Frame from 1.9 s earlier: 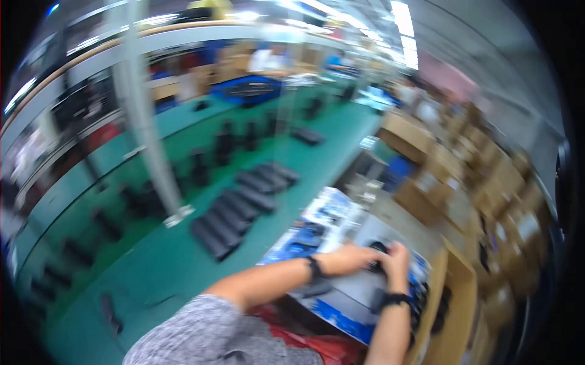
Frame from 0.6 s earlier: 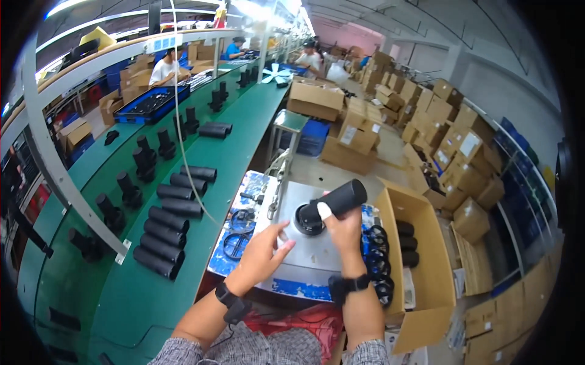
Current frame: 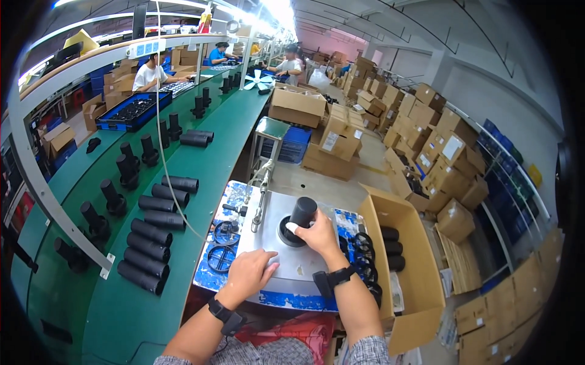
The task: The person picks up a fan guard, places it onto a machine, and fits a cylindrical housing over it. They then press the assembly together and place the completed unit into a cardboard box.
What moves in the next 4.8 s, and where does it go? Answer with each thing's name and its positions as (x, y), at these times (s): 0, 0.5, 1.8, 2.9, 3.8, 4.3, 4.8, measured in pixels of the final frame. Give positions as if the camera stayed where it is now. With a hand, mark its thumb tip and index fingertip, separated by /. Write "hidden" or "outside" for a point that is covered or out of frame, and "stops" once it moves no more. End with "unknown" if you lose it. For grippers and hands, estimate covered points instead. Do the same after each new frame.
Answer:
black cylindrical housing: (302, 217) (301, 218) (307, 214) (85, 288) (108, 250) stops
black round fan guard: (292, 233) (292, 233) (297, 231) (99, 300) (112, 257) stops
black round fan guard: hidden hidden hidden hidden (365, 295) (365, 295) (362, 281)
left hand: (277, 264)/(276, 255) (277, 266)/(275, 258) (231, 217)/(231, 205) (96, 290)/(78, 280) unknown
right hand: (293, 226)/(305, 211) (292, 229)/(303, 211) (306, 213)/(320, 202) (284, 323)/(241, 294) (374, 304)/(382, 255) (381, 264)/(389, 257) (356, 282)/(357, 275)

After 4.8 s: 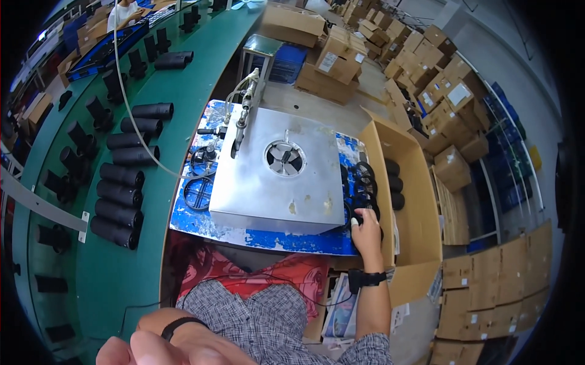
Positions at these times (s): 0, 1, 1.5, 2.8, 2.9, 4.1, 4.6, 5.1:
black round fan guard: (364, 222) (364, 220) (343, 236) (279, 219) (279, 216) (283, 155) (283, 155) (288, 158)
left hand: outside (399, 357)/(416, 343) outside/(411, 357) (261, 220)/(261, 202) (266, 217)/(266, 198) (277, 153)/(272, 139) (194, 136)/(198, 126) (256, 155)/(257, 144)
right hand: (355, 221)/(357, 212) (376, 217)/(375, 203) (361, 227)/(358, 211) (286, 219)/(291, 192) (287, 216)/(293, 189) (290, 157)/(303, 144) (280, 168)/(299, 142) (289, 164)/(300, 143)

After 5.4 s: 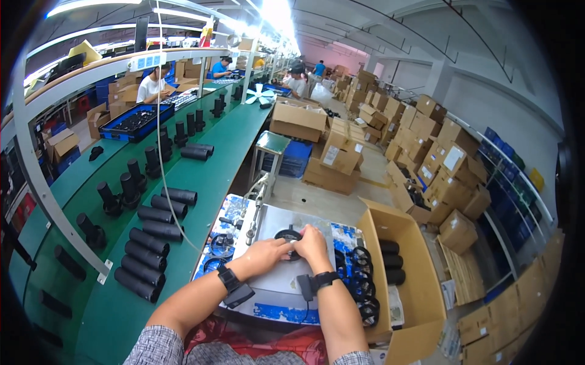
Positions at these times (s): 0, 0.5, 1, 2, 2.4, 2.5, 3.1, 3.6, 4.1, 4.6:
black cylindrical housing: (70, 263) (70, 263) (70, 263) (306, 224) (291, 229) (293, 230) (295, 230) stops
left hand: (285, 256)/(288, 249) (285, 254)/(291, 245) (65, 255)/(46, 249) (267, 266)/(263, 249) (262, 265)/(261, 258) (263, 265)/(262, 258) (229, 222)/(226, 215) (230, 223)/(226, 216) (229, 219)/(223, 213) (225, 229)/(220, 212)
right hand: (296, 243)/(302, 235) (300, 237)/(307, 232) (326, 286)/(331, 277) (297, 230)/(313, 216) (287, 240)/(304, 225) (286, 243)/(301, 228) stops

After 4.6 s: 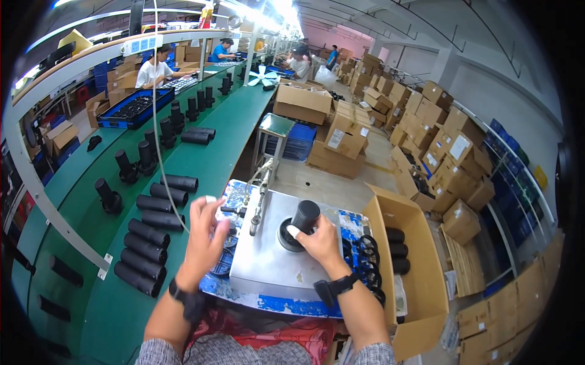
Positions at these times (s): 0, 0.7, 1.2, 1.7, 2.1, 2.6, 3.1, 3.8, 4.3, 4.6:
black round fan guard: (292, 235) (248, 255) (130, 246) (119, 226) (112, 210) stops
black cylindrical housing: (303, 219) (245, 280) (115, 235) (87, 221) (106, 199) stops
black round fan guard: hidden hidden hidden hidden (370, 291) (374, 278) (277, 305) (288, 247) (294, 231) (292, 232)
left hand: (225, 220)/(220, 201) (257, 319)/(251, 305) (136, 243)/(117, 223) (83, 200)/(74, 188) (113, 216)/(104, 199) (210, 300)/(210, 289) (277, 307)/(278, 296) (284, 251)/(275, 240) (288, 226)/(280, 217) (245, 215)/(242, 214)
right hand: (293, 231)/(305, 219) (257, 298)/(259, 292) (265, 303)/(269, 297) (341, 313)/(346, 309) (383, 275)/(384, 271) (383, 275)/(387, 269) (293, 316)/(303, 299) (292, 256)/(310, 242) (302, 233)/(311, 219) (291, 244)/(305, 217)

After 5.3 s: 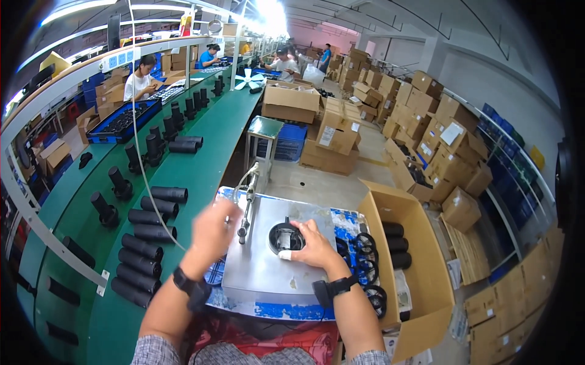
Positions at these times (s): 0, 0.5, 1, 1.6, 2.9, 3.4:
black cylindrical housing: (79, 252) (79, 252) (79, 252) hidden (298, 222) (297, 225)
left hand: (242, 222)/(240, 214) (278, 256)/(285, 249) (280, 255)/(286, 243) (84, 226)/(77, 221) (260, 271)/(258, 270) (257, 271)/(256, 269)
right hand: (288, 253)/(297, 224) (296, 237)/(301, 226) (298, 231)/(304, 225) (316, 274)/(321, 266) (283, 233)/(302, 217) (285, 240)/(295, 220)

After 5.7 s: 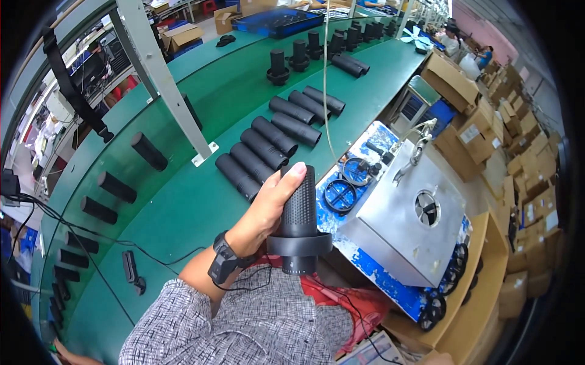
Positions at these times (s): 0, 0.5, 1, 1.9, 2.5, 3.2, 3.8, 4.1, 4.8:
black round fan guard: (300, 244) (289, 236) (268, 167) (263, 87) stops
black cylindrical housing: (299, 217) (289, 214) (258, 147) (259, 74) stops
black cylindrical housing: (191, 112) (191, 112) (191, 112) (203, 151) (212, 176) (223, 198) stops
black round fan guard: hidden hidden hidden hidden (440, 322) (433, 310) (440, 313) (416, 285) (419, 239)
left hand: (300, 163)/(312, 179) (285, 158)/(306, 180) (254, 108)/(250, 109) (206, 86)/(195, 85) (193, 140)/(191, 147) (196, 160)/(188, 149) (367, 277)/(378, 271) (410, 280)/(411, 273) (406, 236)/(406, 217)

